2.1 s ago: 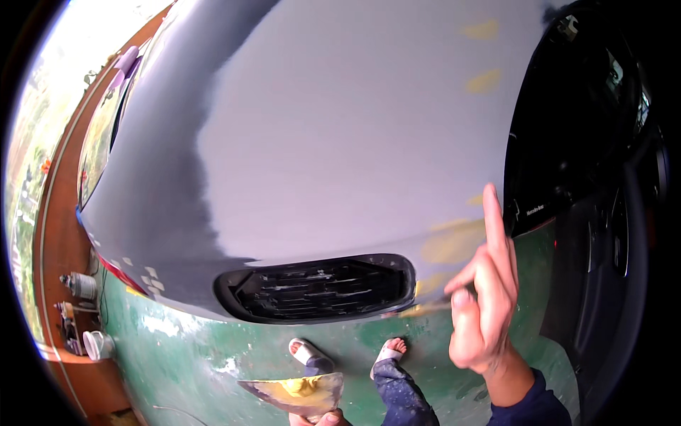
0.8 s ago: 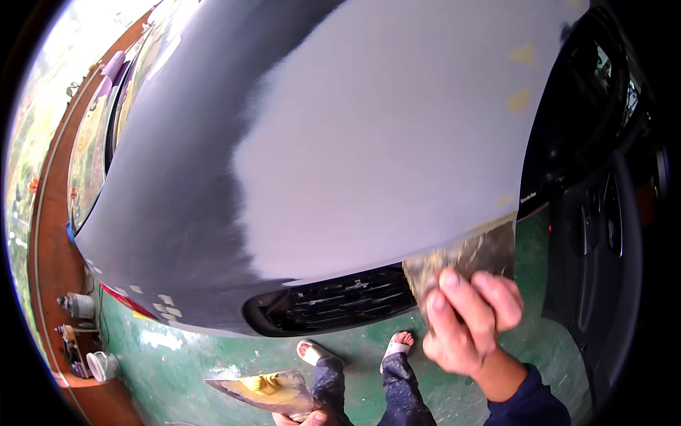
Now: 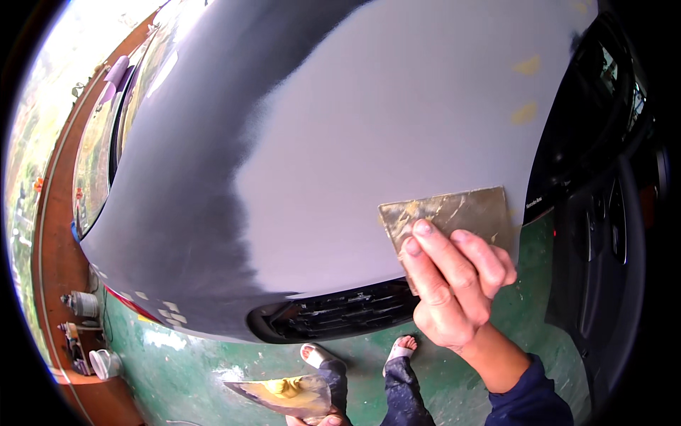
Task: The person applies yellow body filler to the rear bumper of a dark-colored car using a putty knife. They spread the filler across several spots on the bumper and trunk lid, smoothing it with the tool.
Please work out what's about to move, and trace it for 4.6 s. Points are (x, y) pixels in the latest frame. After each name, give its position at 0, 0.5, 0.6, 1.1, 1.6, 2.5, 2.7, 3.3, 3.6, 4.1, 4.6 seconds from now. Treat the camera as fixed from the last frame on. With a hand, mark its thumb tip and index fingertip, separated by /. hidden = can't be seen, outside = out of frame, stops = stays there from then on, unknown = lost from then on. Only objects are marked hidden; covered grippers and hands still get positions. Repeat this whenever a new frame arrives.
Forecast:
yellow-handled putty knife with filler: (289, 395) (293, 392) (293, 391) (324, 363) (339, 357) (244, 387) (235, 384) (225, 373) (223, 371) (218, 376) (203, 373)
flat metal filler spreader: (449, 232) (449, 230) (443, 242) (445, 352) (404, 367) (338, 299) (312, 278) (317, 283) (315, 278) (290, 322) (229, 253)
left hand: outside/(330, 417) (339, 423)/(333, 420) (339, 420)/(334, 420) (359, 397)/(358, 404) (368, 412)/(373, 406) (289, 416)/(286, 425) (276, 416)/(274, 425) (260, 405)/(258, 419) (256, 404)/(254, 417) (251, 412)/(248, 424) (235, 407)/(234, 416)
right hand: (407, 255)/(406, 248) (407, 259)/(407, 254) (402, 265)/(397, 261) (425, 391)/(412, 382) (375, 419)/(365, 412) (308, 325)/(297, 320) (281, 302)/(271, 295) (286, 307)/(272, 300) (284, 304)/(269, 297) (267, 342)/(252, 334) (214, 277)/(197, 266)

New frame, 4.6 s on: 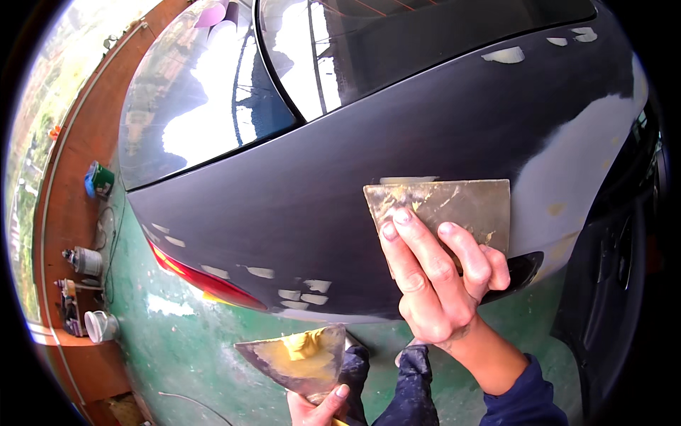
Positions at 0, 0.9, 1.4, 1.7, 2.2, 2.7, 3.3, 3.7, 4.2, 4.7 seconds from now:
yellow-handled putty knife with filler: (302, 360) (309, 369) (325, 369) (320, 367) (320, 370) (316, 369) (318, 362) (329, 358) (340, 359) (346, 357)
flat metal filler spreader: (442, 222) (466, 301) (456, 264) (434, 280) (440, 296) (459, 298) (486, 300) (491, 313) (497, 251) (502, 252)
left hand: (347, 393)/(341, 404) (342, 399)/(335, 406) (358, 401)/(346, 396) (352, 399)/(342, 395) (352, 409)/(339, 386) (353, 396)/(345, 407) (357, 389)/(349, 410) (372, 384)/(364, 407) (383, 386)/(376, 410) (388, 385)/(381, 407)
right hand: (398, 246)/(396, 234) (430, 323)/(430, 318) (419, 292)/(418, 283) (402, 303)/(399, 295) (411, 324)/(410, 317) (424, 320)/(426, 316) (459, 321)/(458, 319) (481, 331)/(477, 324) (469, 272)/(472, 270) (473, 270)/(479, 268)

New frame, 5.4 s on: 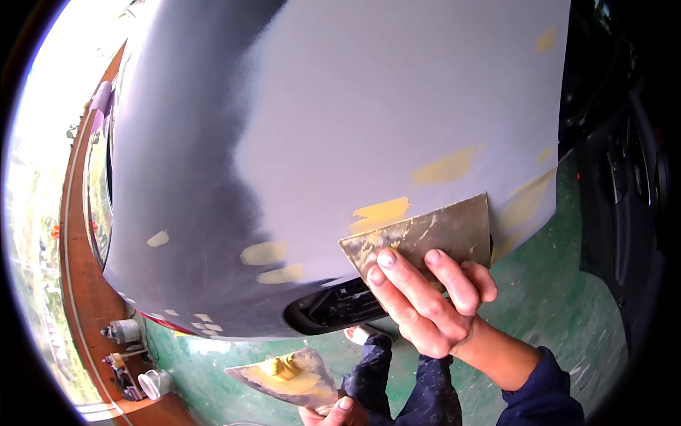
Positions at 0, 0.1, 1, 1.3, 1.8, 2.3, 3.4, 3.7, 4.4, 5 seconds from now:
yellow-handled putty knife with filler: (292, 378) (291, 378) (331, 355) (311, 365) (310, 366) (377, 336) (387, 342) (344, 380) (349, 377) (387, 371)
flat metal filler spreader: (424, 244) (427, 247) (466, 300) (436, 228) (433, 265) (497, 315) (529, 317) (480, 189) (460, 161) (510, 261)
left hand: (345, 404)/outside (345, 406)/outside (378, 389)/(377, 402) (365, 396)/(363, 411) (362, 399)/(362, 416) (422, 397)/(420, 395) (446, 364)/(436, 353) (411, 391)/(410, 400) (409, 394)/(405, 404) (441, 384)/(434, 401)
right hand: (385, 278)/(380, 278) (388, 282)/(384, 284) (433, 340)/(428, 338) (391, 268)/(389, 264) (394, 311)/(388, 297) (467, 362)/(464, 361) (511, 380)/(509, 383) (438, 243)/(434, 242) (418, 228)/(409, 204) (485, 301)/(479, 297)

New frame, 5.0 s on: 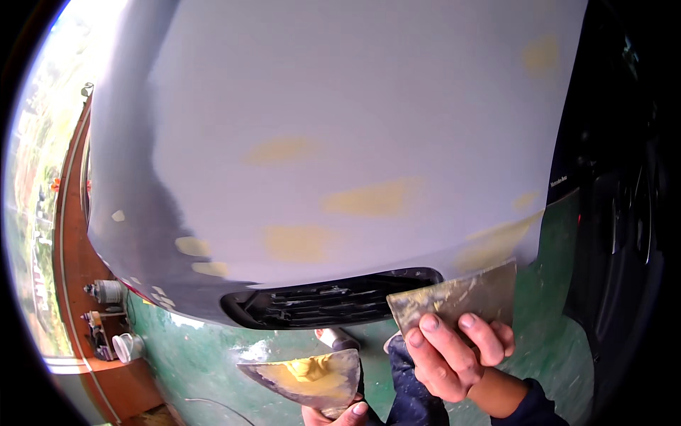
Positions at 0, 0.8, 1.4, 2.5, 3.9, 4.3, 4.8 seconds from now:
yellow-handled putty knife with filler: (312, 381) (303, 381) (305, 383) (307, 389) (310, 381) (305, 384) (288, 386)
flat metal filler spreader: (458, 307) (442, 271) (442, 246) (445, 307) (444, 273) (421, 297) (404, 290)
left hand: (362, 409)/(353, 423) (357, 411)/outside (358, 413)/outside (355, 416)/(351, 408) (357, 407)/(349, 424) (349, 410)/(345, 423) (333, 413)/outside
right hand: (420, 341)/(412, 336) (393, 306)/(388, 307) (390, 290)/(385, 283) (409, 335)/(403, 334) (407, 302)/(402, 303) (382, 325)/(373, 323) (365, 314)/(357, 316)

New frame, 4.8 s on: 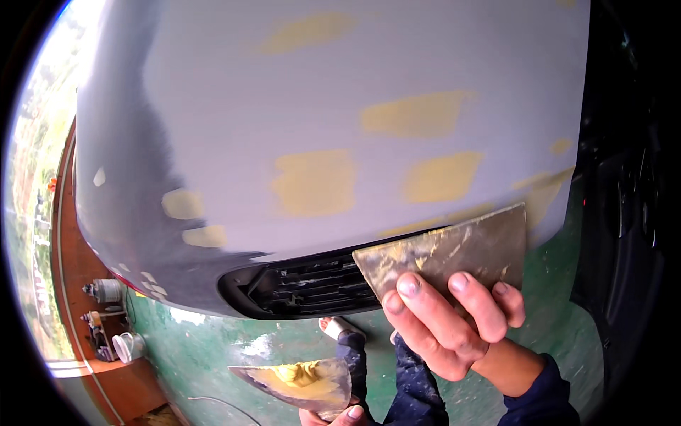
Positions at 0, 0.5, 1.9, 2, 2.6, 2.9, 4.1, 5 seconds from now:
yellow-handled putty knife with filler: (303, 384) (299, 382) (292, 380) (292, 381) (297, 382) (301, 383) (393, 386) (295, 414)
flat metal filler spreader: (447, 259) (442, 246) (446, 256) (447, 264) (459, 244) (482, 293) (501, 328) (388, 326)
left hand: (357, 414)/outside (350, 411)/outside (347, 414)/outside (346, 413)/outside (349, 414)/outside (359, 414)/outside (442, 401)/(438, 423) outside
right hand: (401, 292)/(393, 294) (390, 288)/(388, 283) (397, 292)/(393, 292) (403, 299)/(397, 302) (409, 293)/(404, 290) (438, 341)/(436, 341) (516, 330)/(507, 328) (409, 322)/(413, 326)

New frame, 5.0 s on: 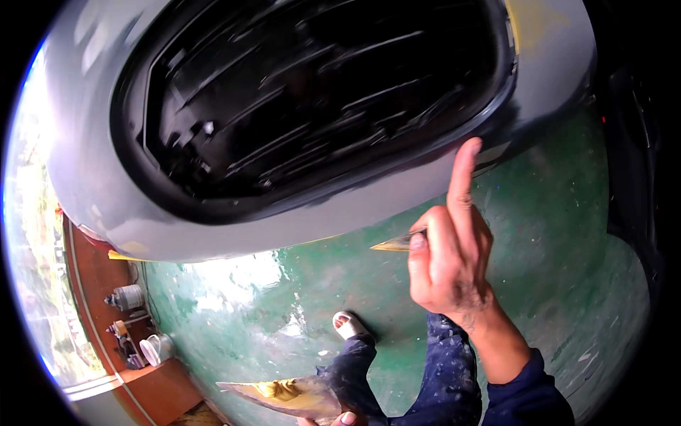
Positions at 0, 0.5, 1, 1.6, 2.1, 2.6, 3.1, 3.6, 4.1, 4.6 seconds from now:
yellow-handled putty knife with filler: (292, 396) (277, 384) (284, 308) (288, 303) (283, 290) (302, 275) (262, 283) (281, 293) (288, 294) (294, 295)
flat metal filler spreader: (402, 243) (299, 285) (372, 251) (338, 256) (320, 282) (318, 295) (311, 278) (287, 250) (283, 255) (281, 255)
left hand: (346, 414)/outside (317, 403)/(317, 416) (324, 321)/(320, 319) (314, 313)/(315, 320) (308, 306)/(309, 309) (321, 312)/(320, 299) (293, 298)/(296, 306) (302, 314)/(302, 325) (305, 319)/(306, 332) (311, 328)/(315, 321)
right hand: (432, 232)/(440, 237) (326, 277)/(332, 279) (393, 257)/(400, 253) (356, 255)/(363, 260) (316, 297)/(305, 300) (313, 323)/(305, 317) (302, 292)/(295, 292) (281, 259)/(273, 261) (280, 262)/(270, 265) (276, 263)/(267, 266)

